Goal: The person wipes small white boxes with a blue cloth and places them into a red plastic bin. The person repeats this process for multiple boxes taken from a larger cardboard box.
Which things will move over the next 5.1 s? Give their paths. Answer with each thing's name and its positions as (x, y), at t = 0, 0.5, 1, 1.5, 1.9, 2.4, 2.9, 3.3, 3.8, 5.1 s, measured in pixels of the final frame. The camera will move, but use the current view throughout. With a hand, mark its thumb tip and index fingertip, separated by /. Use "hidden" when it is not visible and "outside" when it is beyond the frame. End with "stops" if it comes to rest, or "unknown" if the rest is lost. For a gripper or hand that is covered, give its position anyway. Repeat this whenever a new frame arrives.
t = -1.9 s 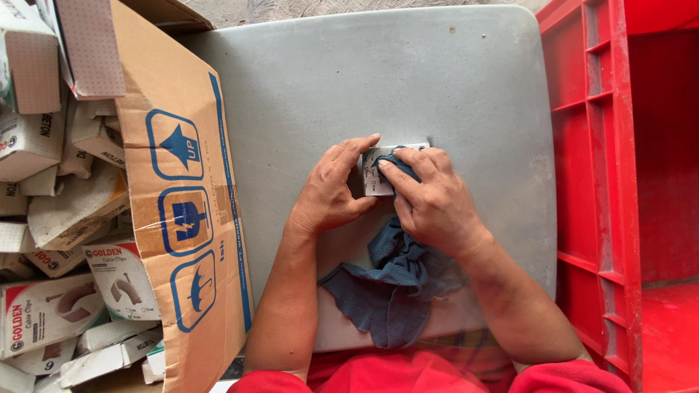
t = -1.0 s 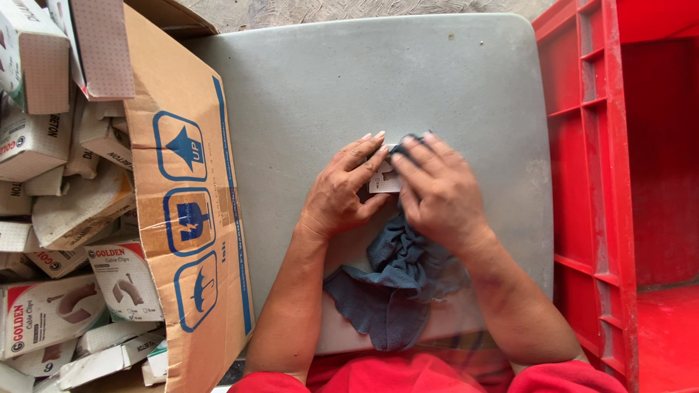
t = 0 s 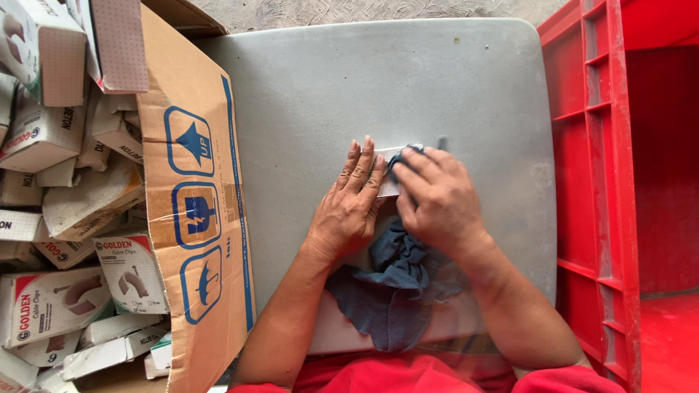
small white cable clip box: (393, 171) (391, 171) (391, 168) (391, 169) (390, 177) (392, 173) (392, 169) (391, 179) (390, 177) (373, 178)
left hand: (386, 197)/(384, 160) (380, 198)/(376, 154) (375, 191)/(375, 153) (375, 197)/(375, 151) (383, 206)/(375, 152) (381, 203)/(373, 148) (388, 198)/(376, 160) (390, 198)/(376, 156) (379, 188)/(370, 166) (349, 178)/(336, 153)
right hand: (401, 187)/(395, 165) (389, 198)/(377, 183) (384, 196)/(379, 173) (390, 185)/(390, 162) (388, 194)/(385, 172) (392, 182)/(396, 160) (399, 184)/(397, 171) (401, 184)/(398, 170) (402, 180)/(396, 171) (386, 213)/(385, 166)

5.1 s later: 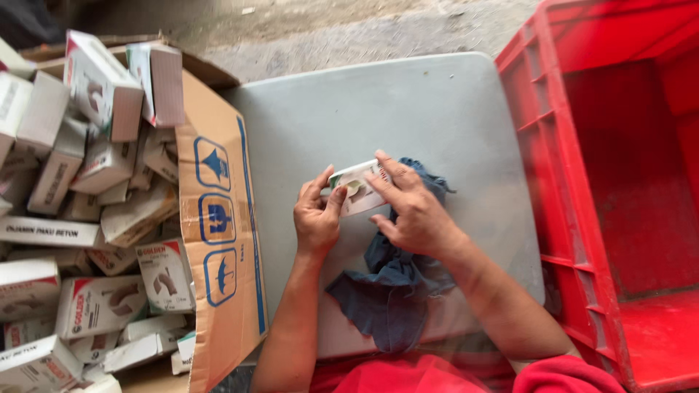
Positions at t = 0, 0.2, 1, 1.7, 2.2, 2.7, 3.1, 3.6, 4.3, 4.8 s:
small white cable clip box: (359, 188) (364, 192) (553, 231) outside (674, 225) (658, 240) (607, 244) (609, 243) (613, 241) (606, 248)
left hand: (341, 190)/(329, 171) (344, 194)/(331, 173) (519, 262)/(506, 194) (678, 290)/outside (640, 224)/outside (631, 239)/(655, 211) (604, 228)/(601, 228) (607, 233)/(590, 235) (607, 235)/(576, 231) (587, 236)/(575, 236)
right hand: (372, 216)/(366, 175) (375, 215)/(370, 191) (550, 262)/(567, 242) (683, 300)/outside (646, 259)/(695, 215) (643, 274)/(693, 221) (626, 264)/(618, 221) (635, 265)/(605, 233) (679, 277)/(627, 243) (647, 294)/(625, 251)

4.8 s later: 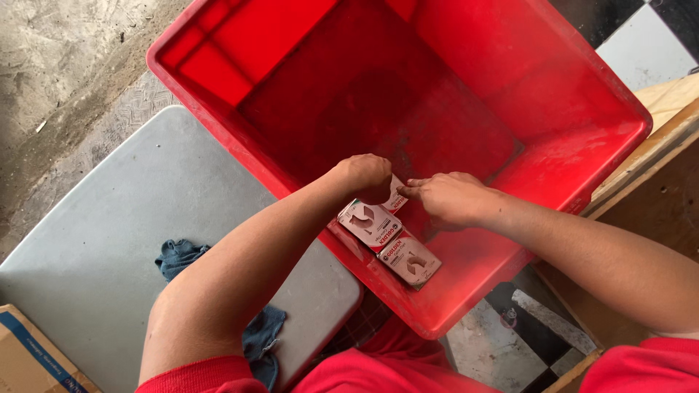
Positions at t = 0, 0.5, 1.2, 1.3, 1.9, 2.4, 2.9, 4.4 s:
small white cable clip box: (393, 193) (379, 203) hidden hidden hidden hidden hidden hidden
left hand: (383, 186)/(378, 189) (360, 197)/(359, 183) (155, 384)/(130, 358) outside outside outside outside outside
right hand: (426, 224)/(403, 190) (403, 212)/(399, 206) (174, 387)/(149, 382) outside outside outside outside outside

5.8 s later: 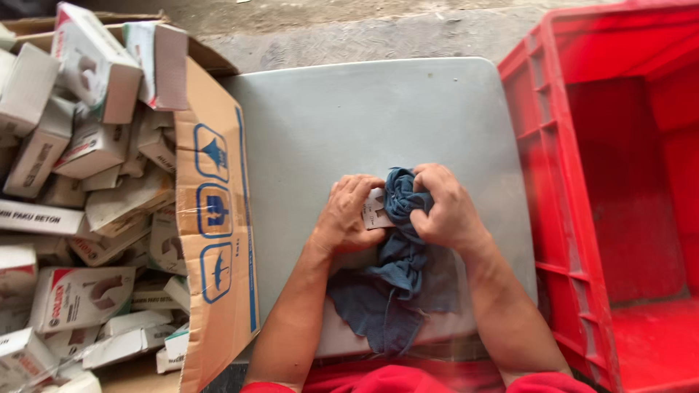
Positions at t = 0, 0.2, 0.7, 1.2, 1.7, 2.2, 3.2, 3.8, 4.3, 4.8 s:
blue cloth: (396, 262) (383, 264) (384, 269) (393, 258) (388, 261) stops
small white cable clip box: (384, 209) (378, 205) (373, 203) (383, 197) (375, 195) (378, 196) (378, 193) (374, 192) stops
left hand: (384, 232)/(386, 186) (382, 232)/(382, 180) (375, 222)/(382, 177) (377, 224)/(379, 168) (375, 223)/(366, 155) (372, 223)/(369, 162) (372, 220)/(367, 165) (373, 222)/(353, 152) (366, 211)/(363, 159) (368, 214)/(367, 164)
right hand: (417, 210)/(415, 192) (385, 231)/(382, 187) (373, 212)/(374, 193) (402, 182)/(403, 162) (391, 191)/(394, 165) (385, 193)/(387, 170) (392, 202)/(390, 191) (384, 188)/(386, 169) (383, 199)/(382, 182) (369, 209)/(371, 191)

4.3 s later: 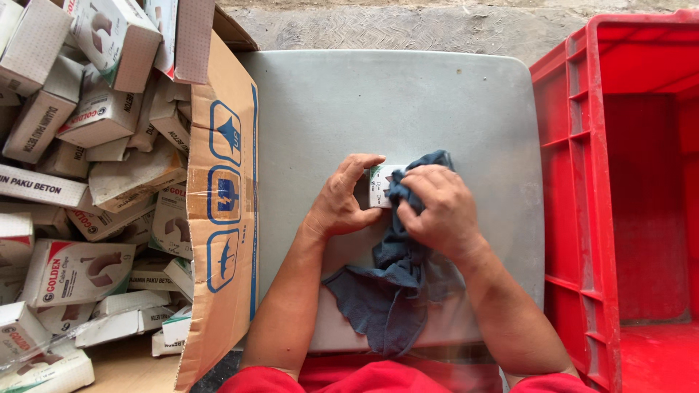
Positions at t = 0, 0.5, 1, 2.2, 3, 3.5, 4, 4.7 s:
blue cloth: (398, 262) (395, 264) (394, 263) (392, 267) (397, 267) (401, 262) (403, 253) (389, 274)
small white cable clip box: (393, 186) (390, 188) (390, 187) (396, 187) (393, 184) (389, 179) (395, 180) (407, 180)
left hand: (381, 210)/(385, 156) (383, 214)/(388, 162) (382, 215)/(389, 164) (383, 216)/(392, 164) (376, 211)/(382, 163) (384, 194)/(384, 172) (387, 194)/(381, 170) (387, 197)/(393, 180)
right hand: (400, 200)/(401, 182) (385, 208)/(389, 191) (381, 210)/(382, 195) (387, 201)/(385, 182) (392, 208)/(391, 194) (412, 183)/(416, 168) (443, 164)/(448, 153) (378, 209)/(372, 191)

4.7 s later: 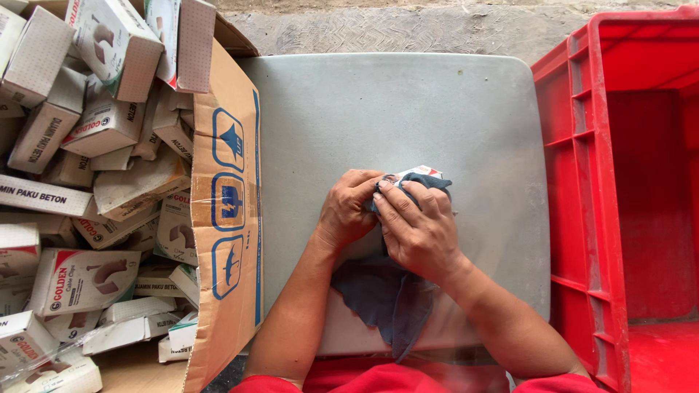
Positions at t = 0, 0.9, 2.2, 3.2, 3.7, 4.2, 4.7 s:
blue cloth: (393, 278) (406, 261) (399, 268) stops
left hand: (389, 201)/(395, 184) (390, 192)/(377, 155) (389, 222)/(388, 164) (373, 213)/(382, 157) (392, 220)/(383, 158) (389, 217)/(389, 163) (386, 215)/(381, 158)
right hand: (381, 213)/(374, 196) (426, 172)/(429, 159) (393, 198)/(395, 181) (401, 213)/(400, 203) (389, 216)/(391, 190) (383, 209)/(389, 178) (414, 197)/(415, 185)

